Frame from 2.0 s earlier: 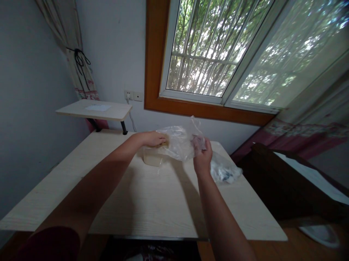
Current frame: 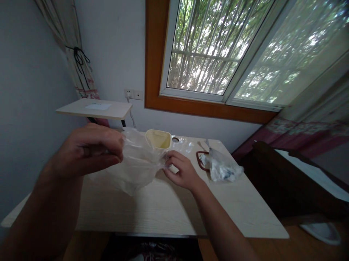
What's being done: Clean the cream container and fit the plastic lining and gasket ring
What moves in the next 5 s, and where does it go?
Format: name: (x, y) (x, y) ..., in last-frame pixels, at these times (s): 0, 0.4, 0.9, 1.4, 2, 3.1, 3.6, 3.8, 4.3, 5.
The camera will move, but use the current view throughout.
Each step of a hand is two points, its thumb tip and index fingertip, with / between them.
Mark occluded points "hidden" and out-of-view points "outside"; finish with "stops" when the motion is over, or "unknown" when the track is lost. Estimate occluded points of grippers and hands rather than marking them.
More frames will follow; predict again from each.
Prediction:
clear plastic liner bag: (134, 162) (130, 165) (143, 159) (150, 160) (149, 163) (148, 161) (145, 164) (144, 160) (159, 127) (163, 136)
left hand: (123, 156)/(122, 156) (135, 151)/(136, 150) (128, 157)/(130, 154) (138, 150)/(136, 151) (144, 160)/(150, 145) (144, 157)/(140, 137) (141, 159)/(143, 150) (138, 153)/(140, 146) (150, 130)/(151, 119) (153, 137)/(150, 139)
right hand: (165, 168)/(167, 169) (166, 163)/(163, 159) (165, 167)/(165, 165) (171, 156)/(168, 143) (163, 160)/(162, 149) (158, 168)/(169, 134) (154, 174)/(165, 136) (153, 176)/(162, 138) (162, 154)/(182, 126) (168, 139)/(183, 118)

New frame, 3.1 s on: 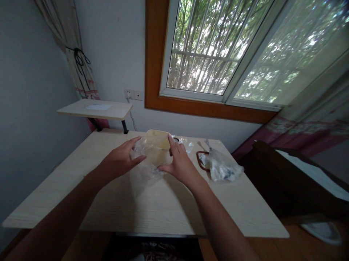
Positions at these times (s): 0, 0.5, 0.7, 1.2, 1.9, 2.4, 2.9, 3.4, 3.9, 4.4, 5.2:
clear plastic liner bag: (148, 161) (145, 164) (145, 160) (160, 128) (163, 136) (159, 133) (156, 135) (156, 137) (157, 141) (158, 135) (157, 132)
left hand: (145, 157)/(141, 137) (142, 159)/(144, 151) (139, 153)/(140, 146) (151, 131)/(152, 120) (153, 137)/(151, 139) (150, 131)/(147, 135) (147, 131)/(146, 133) (141, 131)/(140, 129) (146, 139)/(144, 140) (141, 127)/(139, 129) (144, 121)/(140, 121)
right hand: (158, 168)/(169, 134) (155, 174)/(165, 136) (154, 176)/(163, 139) (162, 154)/(182, 126) (169, 139)/(183, 118) (165, 135)/(173, 120) (166, 138)/(171, 124) (168, 141)/(169, 135) (166, 151)/(169, 146) (176, 138)/(174, 138) (163, 143)/(163, 139)

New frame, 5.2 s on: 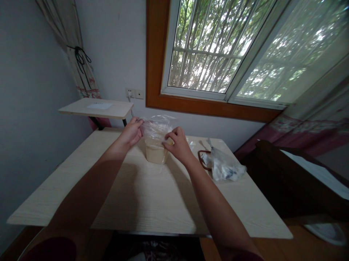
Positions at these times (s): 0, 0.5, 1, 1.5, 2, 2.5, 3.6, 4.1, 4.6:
clear plastic liner bag: (158, 131) (157, 135) (155, 140) (159, 140) (161, 141) stops
left hand: (145, 120)/(142, 120) (139, 126)/(136, 126) (139, 144)/(138, 138) (148, 140)/(150, 135) (148, 137)/(149, 130) (153, 138)/(154, 136) (162, 144)/(162, 130) (160, 137)/(159, 130) (149, 147)/(148, 136)
right hand: (164, 142)/(165, 138) (168, 146)/(168, 145) (173, 151)/(172, 152) (175, 141)/(172, 146) (177, 141)/(178, 137) (176, 144)/(171, 141) (173, 140)/(171, 135) (174, 140)/(170, 142) (174, 150)/(176, 143)

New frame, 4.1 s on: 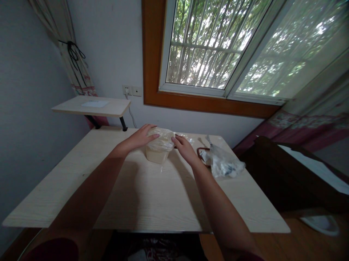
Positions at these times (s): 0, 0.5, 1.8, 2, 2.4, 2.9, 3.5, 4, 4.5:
clear plastic liner bag: (161, 139) (159, 140) (159, 142) (160, 143) (161, 143) (160, 145) (163, 150) (165, 149) (164, 147)
cream plastic container: (159, 146) (158, 147) (158, 149) (158, 149) (160, 146) (160, 147) (166, 150) stops
left hand: (158, 135)/(157, 127) (147, 145)/(145, 134) (139, 143)/(143, 141) (154, 145)/(158, 145) (158, 137)/(158, 138) (149, 136)/(147, 135) (157, 143)/(156, 140) (155, 147)/(156, 142) (153, 141)/(152, 137)
right hand: (172, 137)/(169, 140) (172, 148)/(174, 140) (177, 150)/(173, 147) (168, 156)/(165, 150) (171, 156)/(167, 154) (175, 157)/(169, 155) (166, 153)/(162, 144) (157, 154)/(158, 149) (157, 167)/(157, 157)

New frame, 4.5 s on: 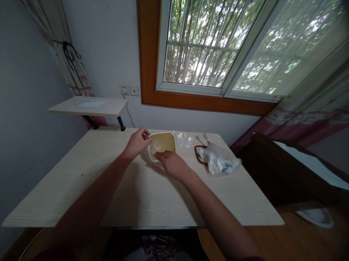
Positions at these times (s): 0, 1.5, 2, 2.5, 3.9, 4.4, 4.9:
cream plastic container: (162, 147) (154, 150) (155, 147) (155, 149) (159, 148) stops
right hand: (154, 165)/(154, 156) (169, 160)/(163, 158) (168, 160)/(164, 157) (168, 162)/(163, 159) (166, 162)/(167, 163) (167, 161)/(167, 163) (165, 163)/(167, 164)

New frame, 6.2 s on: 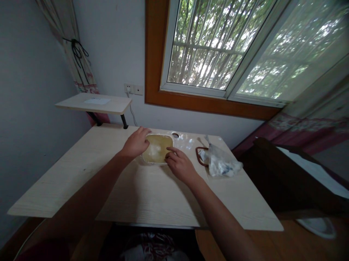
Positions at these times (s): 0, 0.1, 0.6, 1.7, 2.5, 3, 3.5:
left hand: (146, 140)/(152, 133) (144, 140)/(151, 134) (152, 138)/(152, 135) (156, 144)/(160, 143) (156, 141)/(157, 142) (155, 141)/(157, 142) (164, 152)/(166, 150)
right hand: (167, 161)/(165, 163) (166, 162)/(164, 163) (171, 161)/(167, 162) (159, 148)/(157, 146) (152, 160)/(155, 164) (180, 165)/(169, 160) (172, 164)/(169, 163)

